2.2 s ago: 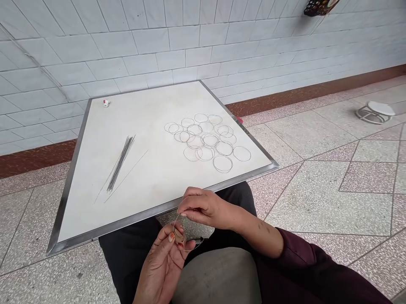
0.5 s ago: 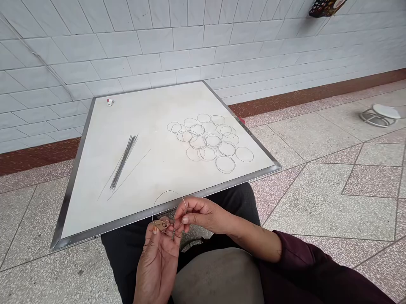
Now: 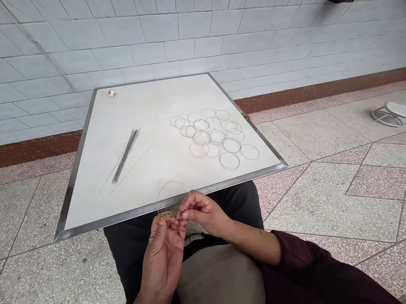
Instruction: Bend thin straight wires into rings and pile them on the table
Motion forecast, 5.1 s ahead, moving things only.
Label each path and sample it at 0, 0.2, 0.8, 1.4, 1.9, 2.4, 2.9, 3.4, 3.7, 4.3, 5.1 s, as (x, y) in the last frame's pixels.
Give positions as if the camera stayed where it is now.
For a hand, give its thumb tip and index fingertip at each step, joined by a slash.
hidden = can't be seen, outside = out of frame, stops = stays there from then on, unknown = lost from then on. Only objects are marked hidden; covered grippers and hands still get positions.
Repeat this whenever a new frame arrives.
thin wire ring: (174, 201) (176, 201) (181, 196) (184, 195) (184, 193) (182, 193) (183, 202) (183, 210) (188, 219) (194, 232) (192, 230)
left hand: (164, 216)/(165, 221) (165, 213)/(166, 216) (170, 210)/(171, 210) (173, 208)/(173, 210) (172, 205)/(173, 206) (170, 204)/(169, 209) (168, 208)/(166, 211) (169, 212)/(167, 214) (173, 215)/(175, 220) (182, 222)/(185, 236) (183, 218)/(187, 235)
right hand: (184, 217)/(184, 213) (179, 227)/(182, 215) (179, 220)/(184, 215) (179, 216)/(185, 213) (178, 214)/(184, 210) (182, 216)/(185, 212) (193, 201)/(190, 205) (197, 198)/(188, 206) (196, 199)/(185, 197) (184, 226)/(179, 227) (191, 222)/(188, 226)

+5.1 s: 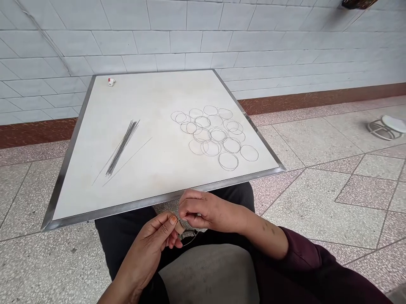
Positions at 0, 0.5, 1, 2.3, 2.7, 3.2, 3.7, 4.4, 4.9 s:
thin wire ring: (186, 229) (184, 228) (185, 227) (187, 237) (187, 237) (183, 235) (180, 234) (178, 230) (176, 228)
left hand: (178, 216)/(180, 233) (178, 217)/(178, 233) (175, 218)/(181, 231) (182, 227)/(184, 240) (180, 228)/(181, 241) (162, 211)/(184, 211) (164, 207)/(188, 201) (162, 207)/(186, 198) (159, 207)/(183, 197)
right hand: (185, 220)/(182, 224) (182, 220)/(178, 222) (183, 219)/(180, 220) (186, 222)/(180, 224) (185, 226)/(179, 227) (184, 218)/(179, 219) (180, 212)/(176, 214) (181, 214)/(174, 208) (181, 215)/(174, 208)

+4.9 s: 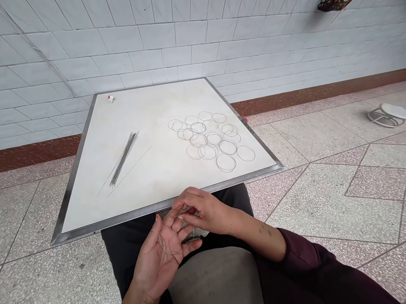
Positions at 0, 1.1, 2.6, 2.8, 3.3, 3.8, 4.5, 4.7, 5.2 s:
thin wire ring: (178, 231) (185, 232) (189, 235) (189, 235) (191, 237) (189, 238) (197, 242) (197, 242) (193, 238)
left hand: (160, 212)/(183, 201) (174, 220)/(171, 207) (179, 231)/(175, 209) (180, 232)/(176, 210) (178, 233)/(172, 213) (179, 234)/(172, 215) (183, 237)/(182, 218) (184, 235)/(182, 217) (181, 234)/(177, 211)
right hand: (182, 218)/(174, 212) (179, 216)/(177, 219) (182, 224)/(176, 226) (182, 225)/(178, 231) (181, 225)/(176, 226) unknown

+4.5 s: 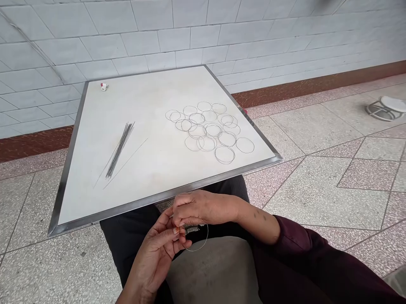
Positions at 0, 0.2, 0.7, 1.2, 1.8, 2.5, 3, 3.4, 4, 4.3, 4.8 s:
thin wire ring: (193, 233) (193, 233) (189, 229) (186, 227) (188, 228) (175, 213) (171, 205) (171, 204) (172, 202) (172, 202) (168, 202)
left hand: (180, 228)/(179, 209) (180, 226)/(179, 209) (178, 225)/(174, 203) (178, 226)/(174, 203) (177, 226)/(173, 205) (164, 216)/(155, 198) (161, 216)/(151, 199) (160, 215)/(151, 199) (161, 214)/(153, 198) (163, 214)/(155, 198) (158, 214)/(151, 200)
right hand: (180, 227)/(180, 230) (181, 226)/(178, 229) (178, 223)/(174, 223) (175, 221)/(172, 226) (176, 219)/(171, 230) (181, 199)/(176, 195) (172, 230)/(168, 221) (172, 227)/(165, 219) (174, 224)/(167, 216) (175, 224)/(168, 218) (175, 217)/(174, 215)

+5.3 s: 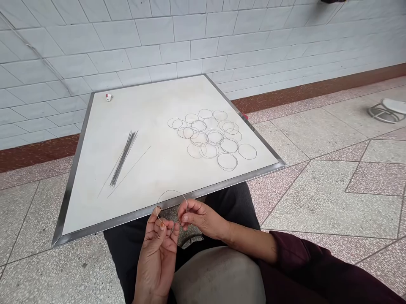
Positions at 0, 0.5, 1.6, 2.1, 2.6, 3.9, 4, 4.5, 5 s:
thin wire ring: (173, 209) (173, 213) (177, 217) (186, 234) (189, 233) (182, 224) stops
left hand: (165, 221)/(156, 209) (165, 221)/(159, 210) (165, 225)/(161, 209) (175, 230)/(173, 210) (176, 231)/(175, 214) (169, 226)/(160, 209) (169, 226)/(159, 209) (170, 226)/(158, 208) (171, 223)/(160, 208)
right hand: (182, 219)/(181, 217) (183, 200)/(185, 205) (184, 203)/(184, 195) (178, 224)/(175, 224) (180, 229)/(175, 230) (188, 267)/(171, 202) (187, 264)/(170, 204) (183, 254)/(170, 207) (184, 258)/(170, 203)

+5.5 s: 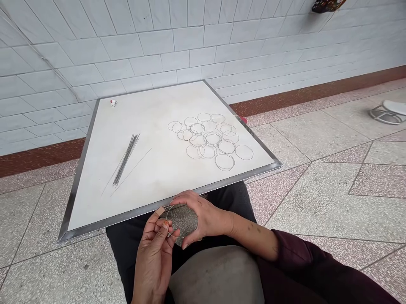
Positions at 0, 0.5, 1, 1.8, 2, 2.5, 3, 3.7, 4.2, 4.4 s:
thin wire ring: (181, 222) (180, 224) (178, 224) (181, 222) (181, 220) (178, 200) (173, 162) (172, 146) stops
left hand: (169, 221)/(161, 210) (154, 219)/(167, 206) (153, 217)/(170, 202) (167, 226)/(171, 226) (170, 227)/(170, 222) (170, 210)/(167, 208) (167, 168)/(166, 163) (167, 148)/(166, 145) (167, 149)/(164, 149) (166, 148)/(164, 148)
right hand: (182, 255)/(171, 206) (182, 258)/(170, 207) (178, 256)/(168, 208) (183, 256)/(170, 204) (183, 255)/(170, 203) (177, 231)/(172, 182) (170, 178)/(170, 151) (168, 157)/(170, 136) (168, 158)/(171, 138) (167, 161)/(172, 132)

